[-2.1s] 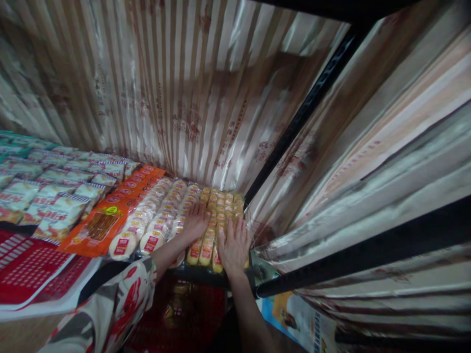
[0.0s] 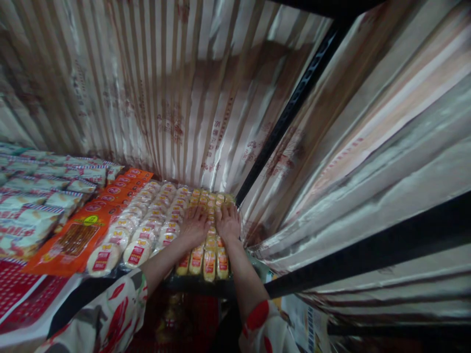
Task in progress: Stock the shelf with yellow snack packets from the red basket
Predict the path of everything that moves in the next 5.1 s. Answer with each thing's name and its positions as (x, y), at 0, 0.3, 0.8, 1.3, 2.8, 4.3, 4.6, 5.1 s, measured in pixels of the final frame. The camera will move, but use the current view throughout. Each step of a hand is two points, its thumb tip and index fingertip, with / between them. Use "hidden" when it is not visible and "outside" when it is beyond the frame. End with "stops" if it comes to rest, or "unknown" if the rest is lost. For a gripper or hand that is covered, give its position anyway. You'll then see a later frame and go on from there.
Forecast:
left hand: (209, 222)/(207, 213) (204, 223)/(202, 215) (202, 220)/(199, 209) (202, 217)/(199, 208) (194, 270)/(198, 249) (199, 270)/(203, 248) (198, 289)/(205, 266) (196, 284)/(203, 262)
right hand: (219, 212)/(224, 205) (213, 214)/(217, 206) (209, 212)/(212, 203) (208, 211)/(212, 203) (210, 256)/(221, 241) (214, 256)/(224, 241) (209, 271)/(219, 252) (208, 270)/(216, 251)

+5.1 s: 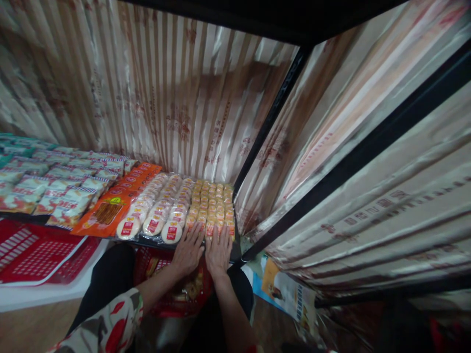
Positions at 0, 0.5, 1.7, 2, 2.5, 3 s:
left hand: (201, 247)/(206, 231) (202, 243)/(207, 228) (208, 231)/(209, 215) stops
right hand: (210, 238)/(216, 225) (212, 235)/(219, 223) (216, 222)/(225, 213) unknown

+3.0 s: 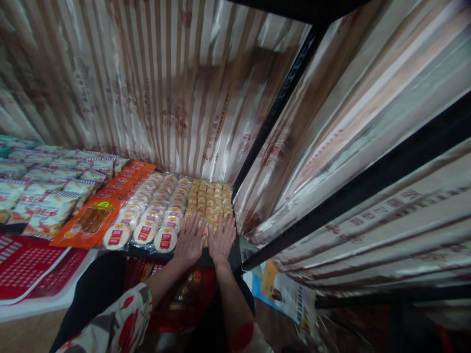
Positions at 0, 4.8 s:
left hand: (205, 237)/(207, 220) (167, 293)/(171, 293)

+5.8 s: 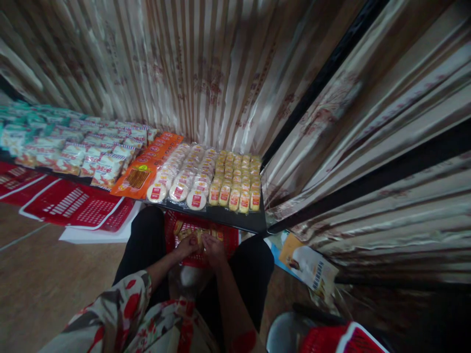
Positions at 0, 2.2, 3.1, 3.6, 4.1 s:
right hand: (204, 235)/(202, 235) (196, 247)/(196, 237) (201, 244)/(200, 237) stops

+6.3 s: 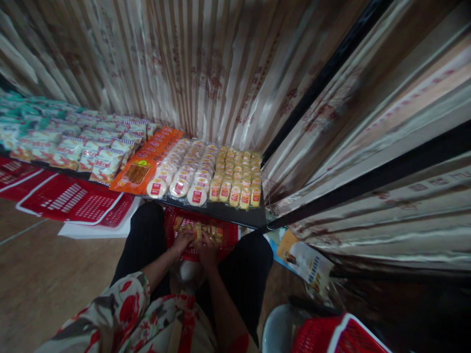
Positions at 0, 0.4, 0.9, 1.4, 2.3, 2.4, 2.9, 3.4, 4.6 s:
yellow snack packet with red label: (197, 233) (197, 234) (198, 232) (202, 229) (221, 220) (227, 218) (245, 212) (255, 207) (253, 203)
left hand: (197, 235)/(193, 235) (197, 236)/(194, 235) (198, 236)/(193, 232) (202, 236)/(199, 231) (217, 230)/(221, 222) (222, 229)/(227, 221) (242, 218)/(247, 213) (251, 214)/(257, 210) (254, 213)/(259, 209)
right hand: (199, 240)/(198, 229) (198, 241)/(197, 230) (197, 239)/(198, 231) (202, 236)/(202, 231) (226, 230)/(227, 220) (232, 227)/(235, 218) (249, 221)/(255, 213) (253, 216)/(267, 208) (255, 213)/(261, 202)

